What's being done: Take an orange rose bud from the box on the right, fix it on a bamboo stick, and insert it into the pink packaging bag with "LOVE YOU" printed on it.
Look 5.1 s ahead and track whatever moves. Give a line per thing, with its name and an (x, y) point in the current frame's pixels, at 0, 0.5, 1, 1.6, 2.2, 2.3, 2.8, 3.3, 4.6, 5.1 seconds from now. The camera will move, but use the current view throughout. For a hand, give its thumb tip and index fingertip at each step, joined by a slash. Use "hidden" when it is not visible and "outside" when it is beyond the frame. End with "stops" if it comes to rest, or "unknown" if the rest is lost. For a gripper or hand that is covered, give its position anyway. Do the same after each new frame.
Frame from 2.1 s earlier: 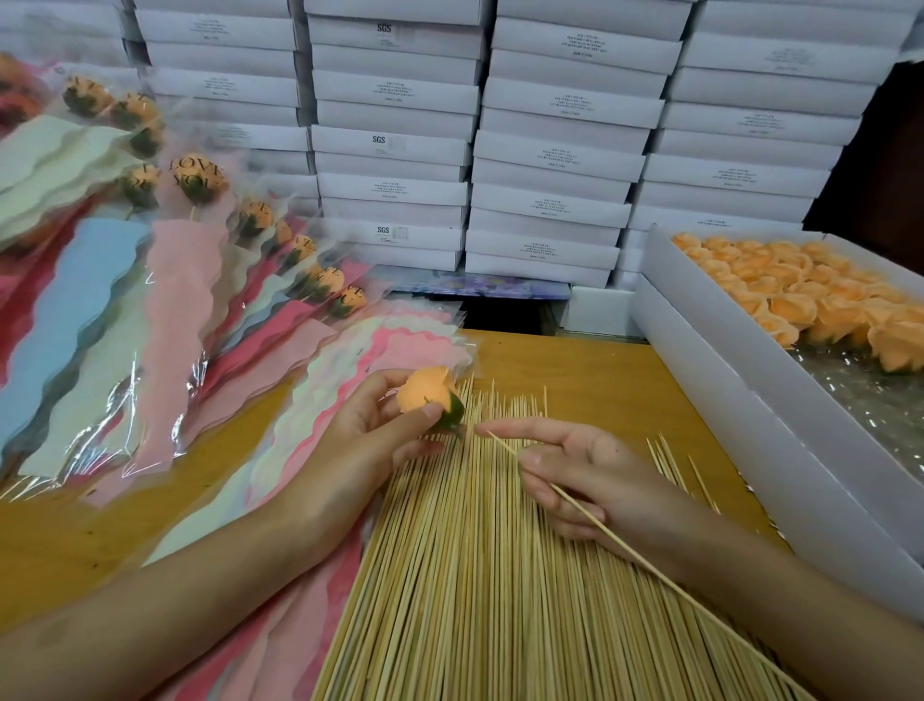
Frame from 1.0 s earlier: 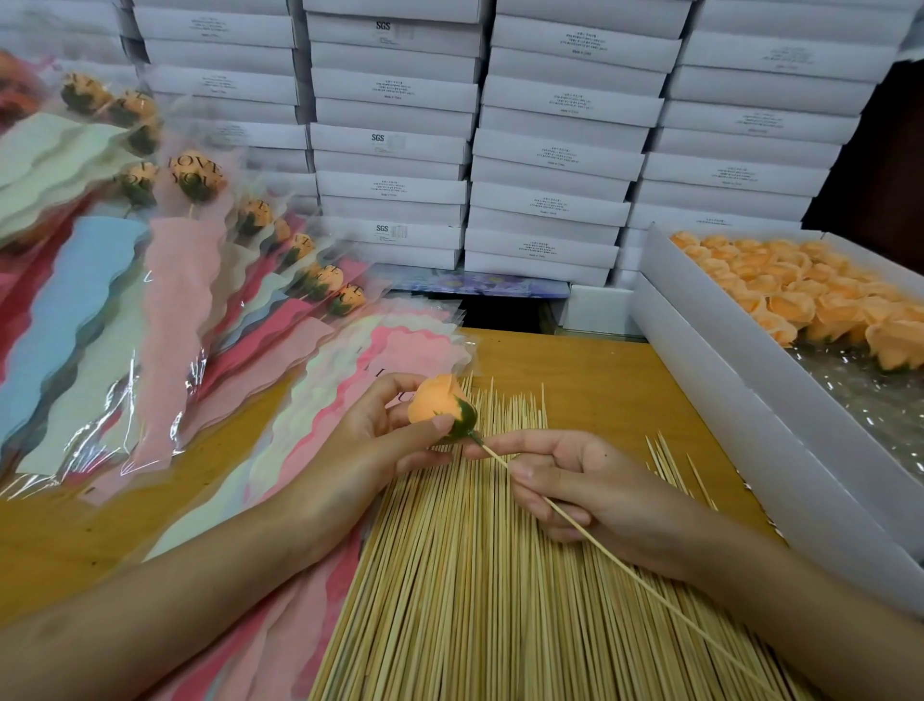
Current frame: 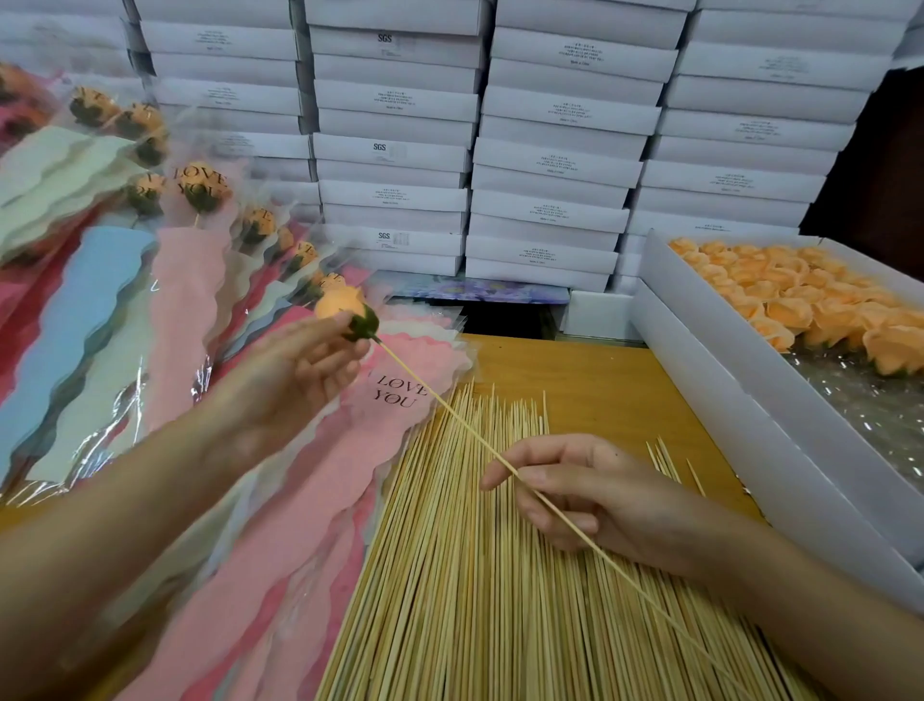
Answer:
orange rose bud: (344, 305) (437, 209) (514, 211) (551, 215) (623, 220) (613, 223) (615, 221) (717, 152) (704, 250) (628, 267)
bamboo stick: (556, 513) (530, 406) (557, 405) (571, 389) (614, 390) (611, 393) (612, 390) (642, 350) (566, 400) (526, 437)
light pink LOVE YOU bag: (300, 506) (300, 506) (301, 506) (291, 492) (437, 543) (434, 557) (413, 594) (390, 609) (398, 614) (404, 614)
left hand: (346, 317)/(354, 319) (369, 381)/(356, 353) (374, 416)/(362, 366) (352, 370)/(380, 345) (457, 449)/(480, 406) (468, 453)/(479, 437) (456, 503)/(491, 411) (459, 445)/(449, 440) (458, 438)/(448, 437) (458, 429)/(439, 428)
right hand: (514, 473)/(479, 485) (536, 430)/(505, 428) (557, 419)/(526, 407) (566, 404)/(544, 397) (608, 385)/(588, 377) (606, 386)/(585, 378) (610, 384)/(585, 376) (633, 360)/(617, 342) (549, 403)/(544, 394) (516, 442)/(507, 441)

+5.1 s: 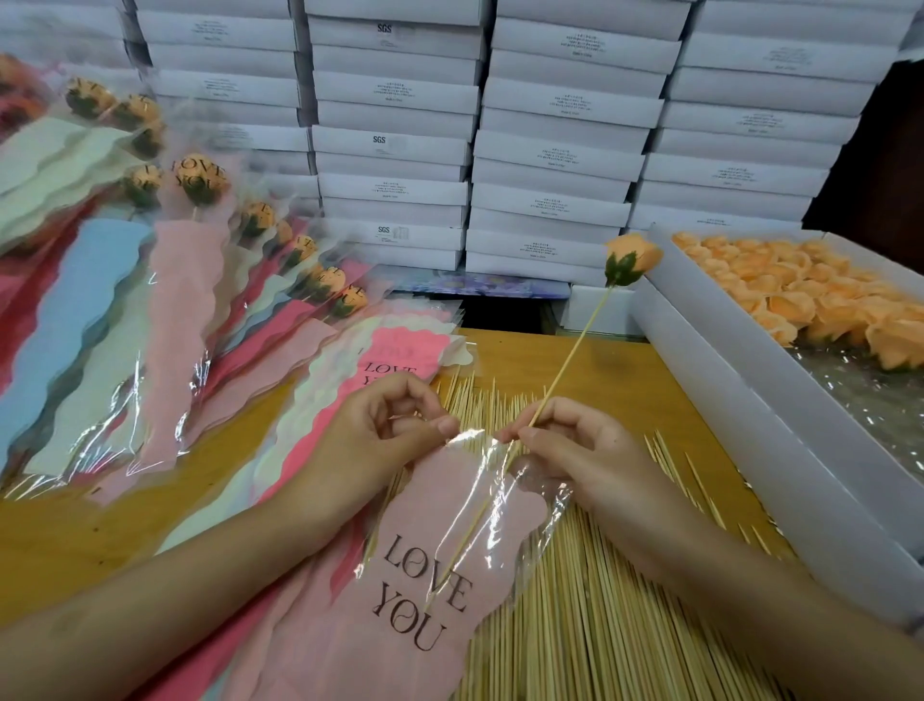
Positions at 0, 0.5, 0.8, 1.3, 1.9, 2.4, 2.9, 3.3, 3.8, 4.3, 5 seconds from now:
orange rose bud: (631, 259) (679, 234) (687, 261) (691, 288) (594, 334) (579, 340) (595, 359) (585, 371) (559, 379) (537, 397) (508, 425)
bamboo stick: (527, 431) (545, 403) (547, 413) (537, 436) (478, 473) (463, 480) (464, 496) (459, 512) (455, 513) (440, 518) (419, 534)
light pink LOVE YOU bag: (404, 607) (404, 593) (405, 592) (403, 594) (397, 584) (391, 577) (392, 584) (392, 585) (390, 586) (386, 579) (381, 573)
left hand: (458, 422)/(439, 421) (488, 502)/(495, 483) (489, 502)/(504, 483) (493, 505)/(497, 487) (485, 494)/(497, 472) (480, 486)/(486, 474) (486, 490)/(480, 495) (487, 493)/(479, 498) (488, 488)/(483, 493) (482, 481)/(496, 466) (480, 454)/(494, 441)
right hand: (517, 436)/(508, 435) (540, 396)/(543, 348) (597, 342)/(644, 289) (620, 343)/(636, 300) (576, 389)/(530, 377) (565, 391)/(550, 395) (616, 358)/(616, 327) (592, 374)/(591, 348) (568, 395)/(565, 363) (566, 383)/(542, 376) (522, 428)/(524, 398)

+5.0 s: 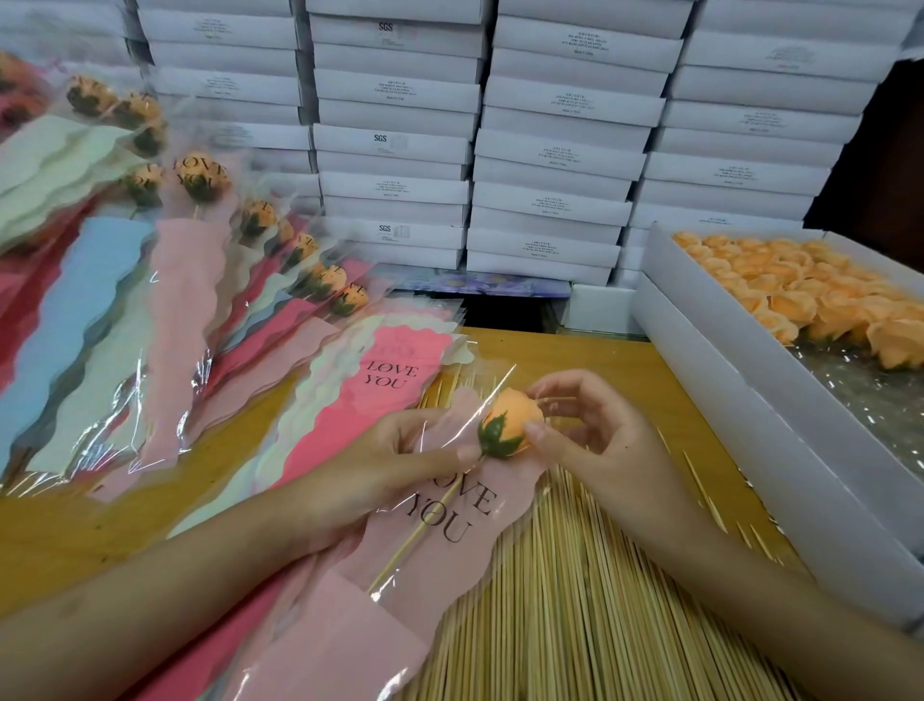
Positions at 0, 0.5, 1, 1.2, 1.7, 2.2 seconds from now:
orange rose bud: (510, 423) (500, 437) (483, 464) (484, 465) (487, 472) (486, 480)
bamboo stick: (420, 532) (409, 538) (399, 551) (400, 552) (407, 556) (425, 544)
left hand: (482, 452)/(495, 439) (454, 429)/(479, 443) (470, 434)/(484, 458) (468, 434)/(480, 458) (464, 430)/(492, 448) (476, 451)/(500, 423)
right hand: (523, 426)/(526, 396) (532, 422)/(538, 420) (540, 412)/(543, 421) (529, 427)/(532, 425) (509, 447)/(532, 457) (539, 425)/(548, 437)

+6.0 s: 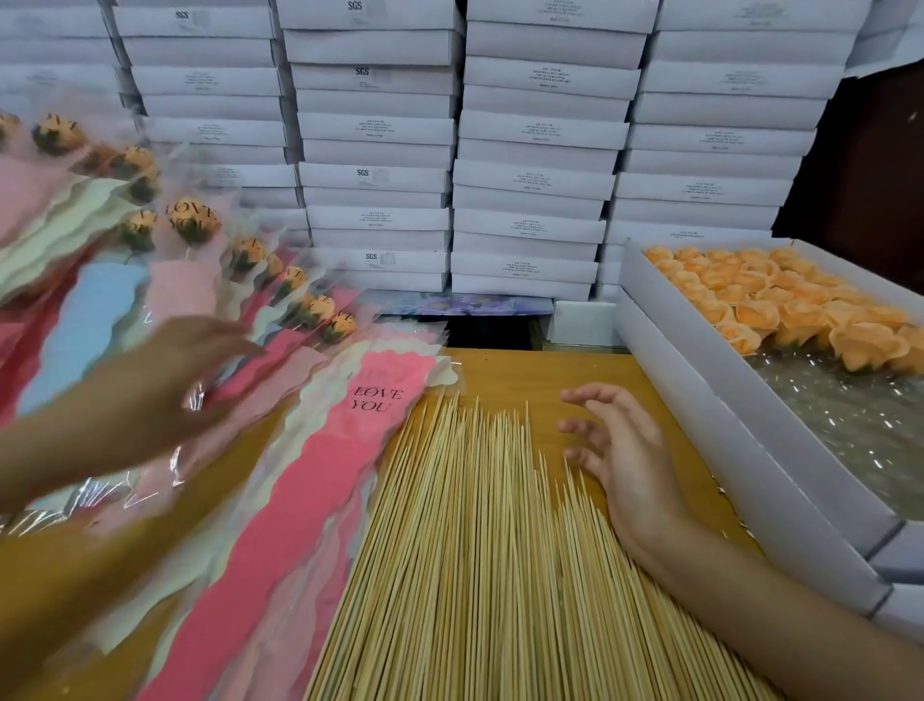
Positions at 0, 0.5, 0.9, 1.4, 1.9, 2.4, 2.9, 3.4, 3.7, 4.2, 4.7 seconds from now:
left hand: (244, 415)/(272, 364) (448, 500)/(412, 528) (443, 508)/(417, 535) unknown
right hand: (586, 404)/(571, 398) (571, 414)/(553, 410) (510, 419)/(490, 429) unknown

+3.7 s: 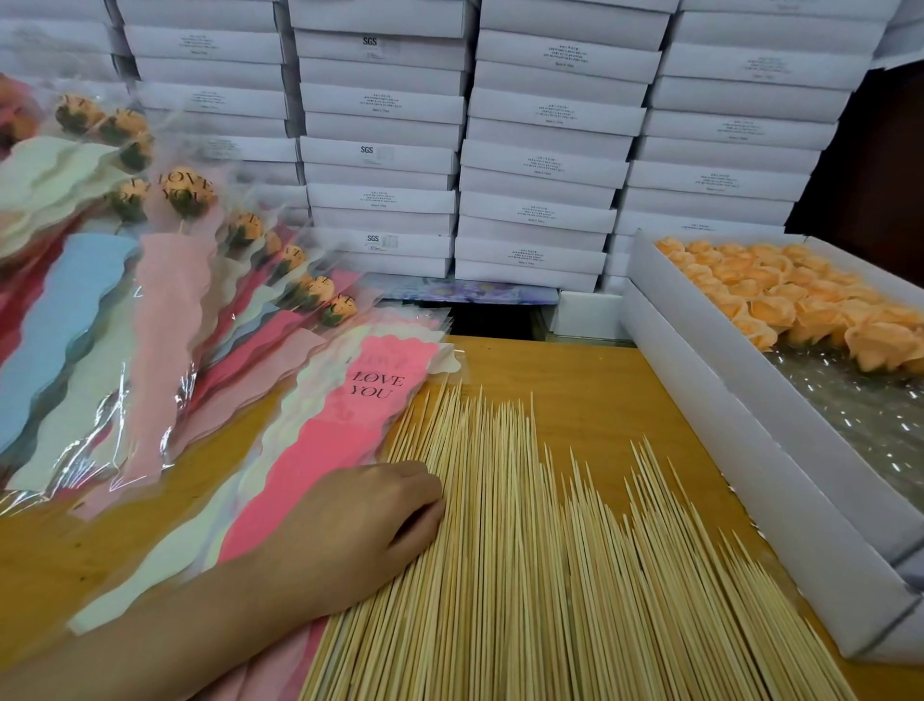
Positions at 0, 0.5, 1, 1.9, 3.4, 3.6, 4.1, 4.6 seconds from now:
orange rose bud: hidden hidden hidden (505, 443) (426, 416) stops
bamboo stick: hidden hidden hidden hidden hidden hidden (581, 548) (559, 548)

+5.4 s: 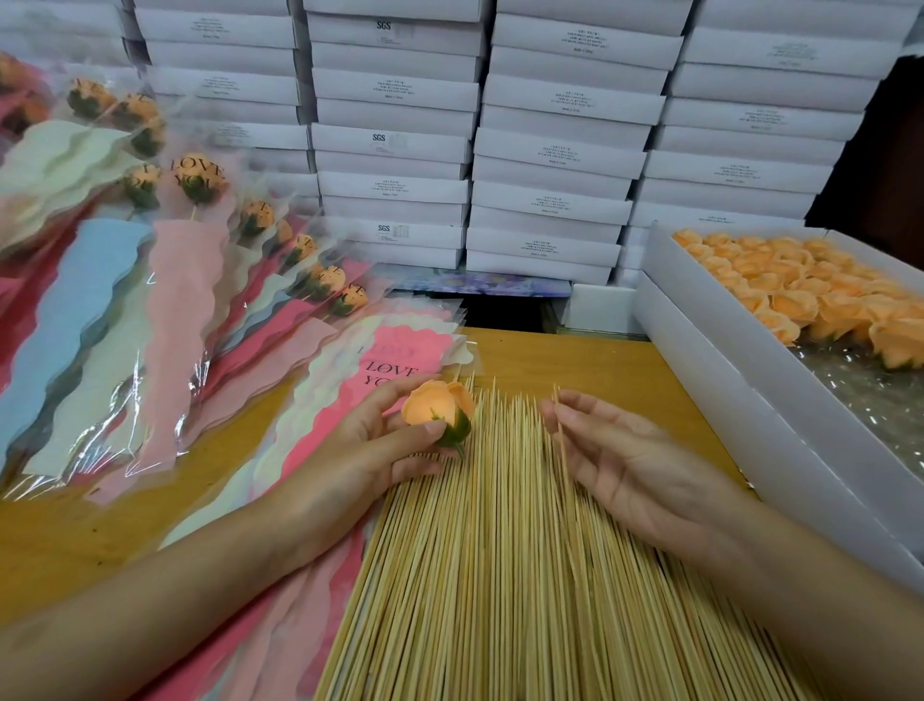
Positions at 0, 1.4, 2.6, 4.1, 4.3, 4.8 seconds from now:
orange rose bud: (439, 412) (448, 415) (328, 310) (547, 234) (567, 233) (560, 239)
bamboo stick: (576, 538) (642, 584) (549, 489) (594, 436) stops
hot pink LOVE YOU bag: (306, 449) (306, 449) (306, 449) (288, 491) (298, 485) (277, 489)
left hand: (441, 433)/(451, 383) (458, 446)/(458, 395) (327, 322)/(341, 310) (339, 381)/(344, 380) (349, 376)/(363, 359) (324, 373)/(332, 366)
right hand: (559, 423)/(543, 396) (510, 488)/(476, 481) (509, 460)/(484, 491) (580, 400)/(551, 406) stops

